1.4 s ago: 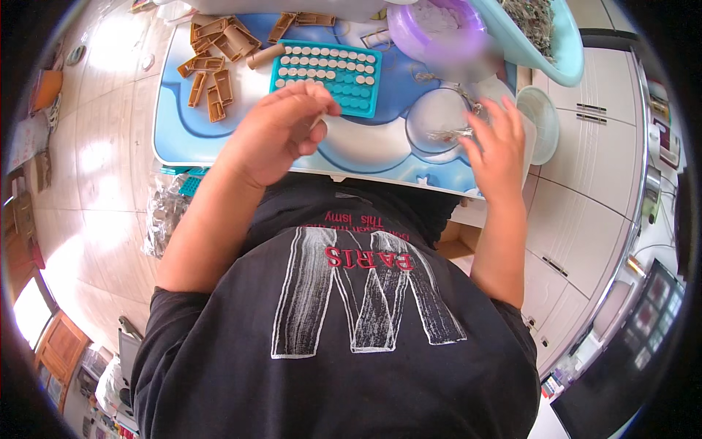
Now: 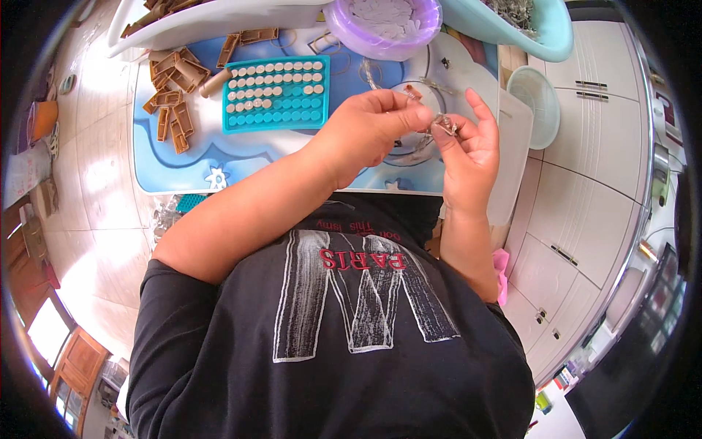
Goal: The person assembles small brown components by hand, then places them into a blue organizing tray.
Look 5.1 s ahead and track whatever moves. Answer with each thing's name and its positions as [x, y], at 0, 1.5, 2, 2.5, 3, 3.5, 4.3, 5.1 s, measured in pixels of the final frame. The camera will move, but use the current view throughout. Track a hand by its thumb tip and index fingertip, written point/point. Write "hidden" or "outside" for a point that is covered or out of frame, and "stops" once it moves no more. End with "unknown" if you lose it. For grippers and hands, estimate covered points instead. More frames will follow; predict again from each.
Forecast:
LED wire string with circuit board: [441, 125] [441, 125] [403, 98] [390, 91] [396, 115] [395, 115] [394, 111] [391, 109]
tangled bunch of LED wire strings: [437, 127] [444, 123] [441, 133] [447, 127] [451, 123] [420, 117] [435, 114] [447, 100]
brown plastic battery case: hidden hidden [391, 97] [388, 92] [394, 113] [387, 114] [384, 113] [383, 108]
left hand: [423, 110]/[419, 118] [407, 106]/[417, 113] [415, 113]/[418, 119] [412, 100]/[409, 108] [429, 131]/[429, 113] [424, 128]/[423, 110] [419, 125]/[422, 112] [416, 122]/[427, 97]
right hand: [437, 125]/[467, 92] [440, 137]/[472, 100] [450, 127]/[442, 112] [462, 129]/[462, 128] [480, 128]/[484, 122] [495, 124]/[499, 116] [451, 111]/[452, 106] [447, 80]/[452, 91]

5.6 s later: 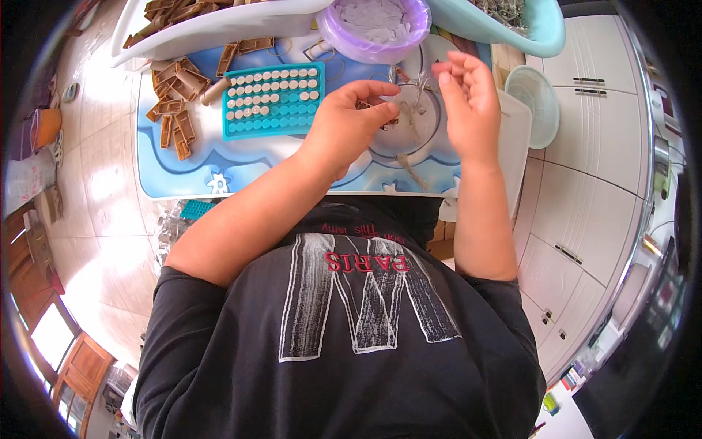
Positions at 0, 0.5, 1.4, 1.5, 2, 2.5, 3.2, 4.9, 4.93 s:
LED wire string with circuit board: [386, 119] [396, 124] [397, 125] [405, 125] [494, 102] [485, 121] [347, 131] [277, 204] [277, 204]
brown plastic battery case: [364, 105] hidden hidden hidden hidden [349, 115] hidden [271, 155] [270, 156]
left hand: [397, 104]/[396, 92] [394, 97]/[403, 91] [393, 99]/[395, 95] [390, 96]/[391, 93] [374, 94]/[375, 86] [380, 114]/[375, 95] [332, 125]/[337, 123] [253, 129]/[282, 116] [253, 130]/[283, 117]
right hand: [444, 72]/[451, 53] [424, 114]/[448, 75] [412, 131]/[416, 123] [416, 128]/[420, 120] [522, 98]/[516, 92] [538, 113]/[525, 101] [353, 142]/[353, 133] [280, 140]/[278, 130] [279, 139]/[278, 130]

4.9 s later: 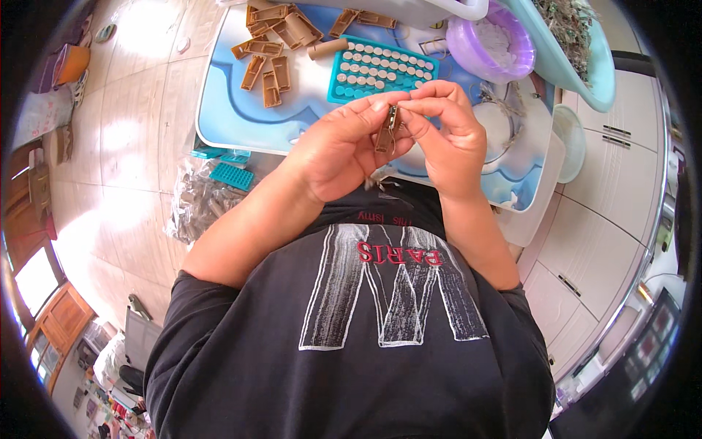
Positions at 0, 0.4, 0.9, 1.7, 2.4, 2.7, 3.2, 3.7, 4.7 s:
LED wire string with circuit board: [382, 179] [375, 178] [368, 175] [369, 172] [365, 170] [359, 169] [342, 176] [343, 171] [341, 170]
brown plastic battery case: [387, 130] [387, 128] [380, 123] [368, 110] [367, 111] [365, 110] [367, 136] [354, 123] [355, 120]
silver button battery: [391, 76] [391, 76] [391, 76] [391, 76] [391, 76] [391, 76] [391, 76] [387, 81] [380, 92]
left hand: [379, 99]/[407, 97] [379, 97]/[411, 99] [373, 98]/[396, 98] [356, 85]/[377, 80] [355, 87]/[375, 80] [357, 91]/[375, 84] [365, 117]/[383, 112] [346, 107]/[363, 100] [348, 107]/[363, 97]
right hand: [400, 117]/[405, 108] [402, 112]/[403, 105] [405, 114]/[409, 104] [384, 138]/[399, 135] [371, 147]/[381, 134] [367, 148]/[370, 129] [385, 118]/[388, 112] [386, 96]/[391, 90] [388, 95]/[396, 91]

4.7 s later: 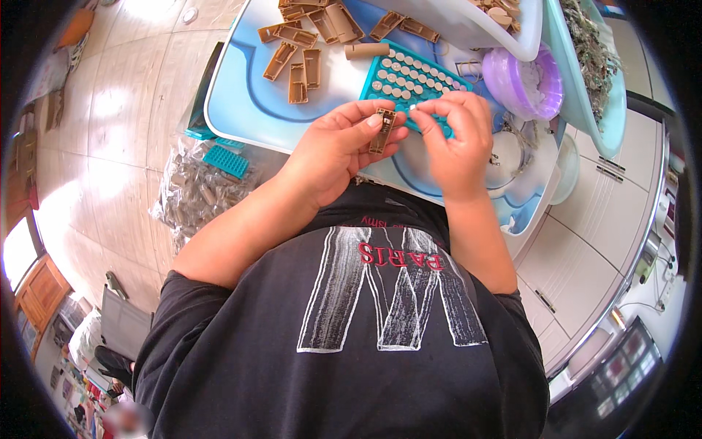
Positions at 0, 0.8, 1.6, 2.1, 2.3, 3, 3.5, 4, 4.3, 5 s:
LED wire string with circuit board: [360, 180] [362, 180] [362, 182] [353, 178] [353, 176] [383, 200] [394, 200] hidden hidden hidden
brown plastic battery case: [382, 131] [383, 130] [380, 134] [367, 128] [363, 120] [409, 154] [412, 148] [424, 141] [435, 153] [417, 132]
brown plastic case cover: [366, 50] [366, 50] [366, 50] [367, 49] [364, 44] [434, 156] [423, 153] [429, 141] [438, 153] [420, 132]
left hand: [378, 116]/[392, 107] [378, 116]/[393, 109] [376, 116]/[391, 110] [364, 103]/[379, 105] [357, 96]/[373, 97] [417, 128]/[432, 137] [415, 112]/[440, 131] [436, 145]/[445, 129] [432, 169]/[437, 104] [420, 124]/[430, 96]
right hand: [419, 111]/[429, 109] [424, 96]/[428, 89] [392, 130]/[394, 123] [379, 53]/[376, 28] [375, 53]/[370, 27] [426, 190]/[439, 131] [419, 176]/[435, 130] [418, 171]/[438, 131] [435, 163]/[438, 136] [425, 159]/[425, 156]

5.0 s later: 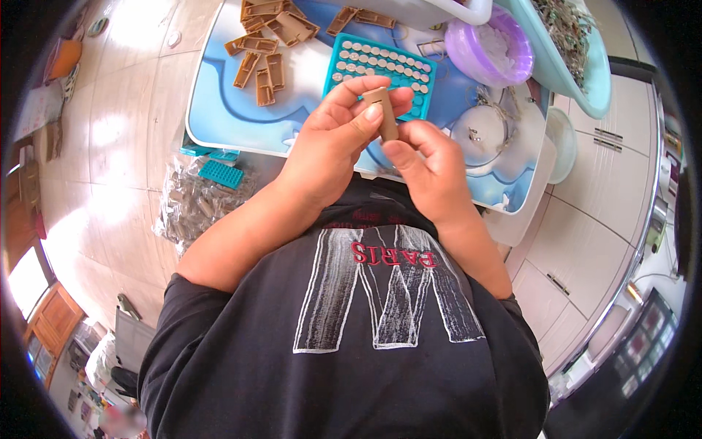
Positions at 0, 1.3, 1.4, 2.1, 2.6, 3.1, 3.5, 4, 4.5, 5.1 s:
LED wire string with circuit board: hidden [367, 183] [369, 184] [374, 188] [373, 184] [376, 189] [381, 192] [378, 193] [362, 191] hidden
brown plastic battery case: [381, 114] [384, 132] [386, 132] [389, 136] [392, 134] [398, 140] [399, 141] [397, 141] [393, 142] hidden
brown plastic case cover: [383, 114] [385, 133] [387, 133] [390, 136] [392, 134] [398, 140] [399, 141] [398, 141] [393, 142] hidden
small clear plastic pull tab: hidden [507, 37] [510, 39] [508, 50] [410, 126] [412, 132] [412, 131] [411, 130] hidden hidden
left hand: [379, 105]/[389, 78] [380, 105]/[396, 101] [380, 105]/[398, 103] [380, 111]/[402, 107] [386, 108]/[406, 110] [399, 116]/[412, 121] [397, 117]/[412, 121] [395, 115]/[411, 122] [389, 117]/[404, 120] [299, 95]/[267, 80]
right hand: [391, 140]/[395, 138] [510, 40]/[505, 32] [514, 45]/[507, 33] [511, 59]/[510, 53] [428, 134]/[430, 126] [420, 141]/[426, 131] [422, 138]/[428, 133] [417, 138]/[426, 133] [427, 143]/[430, 128] [603, 215]/[588, 198]

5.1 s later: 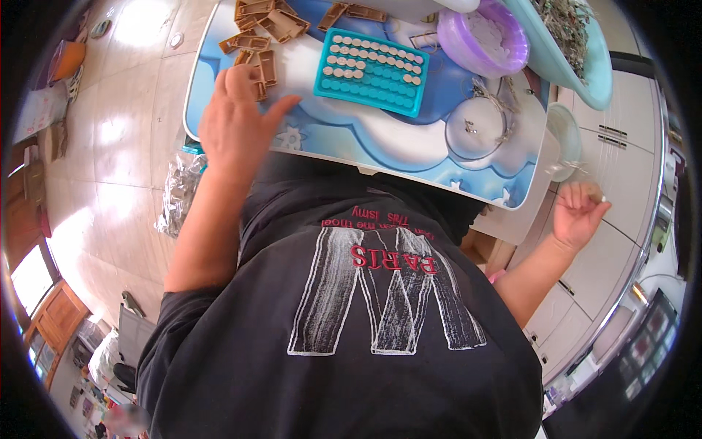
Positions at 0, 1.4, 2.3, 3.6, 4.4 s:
tangled bunch of LED wire strings: [500, 104] [508, 121] [475, 129] [482, 129] [496, 112]
LED wire string with circuit board: [579, 171] [529, 136] [445, 162] [470, 157] [464, 159]
left hand: [290, 91]/[258, 78] [360, 107]/[365, 102] [452, 118]/[456, 126] [453, 109]/[459, 117] [461, 157]/[466, 154]
right hand: [605, 207]/[590, 190] [533, 139]/[537, 132] [478, 144]/[485, 128] [489, 142]/[499, 117] [493, 127]/[509, 115]

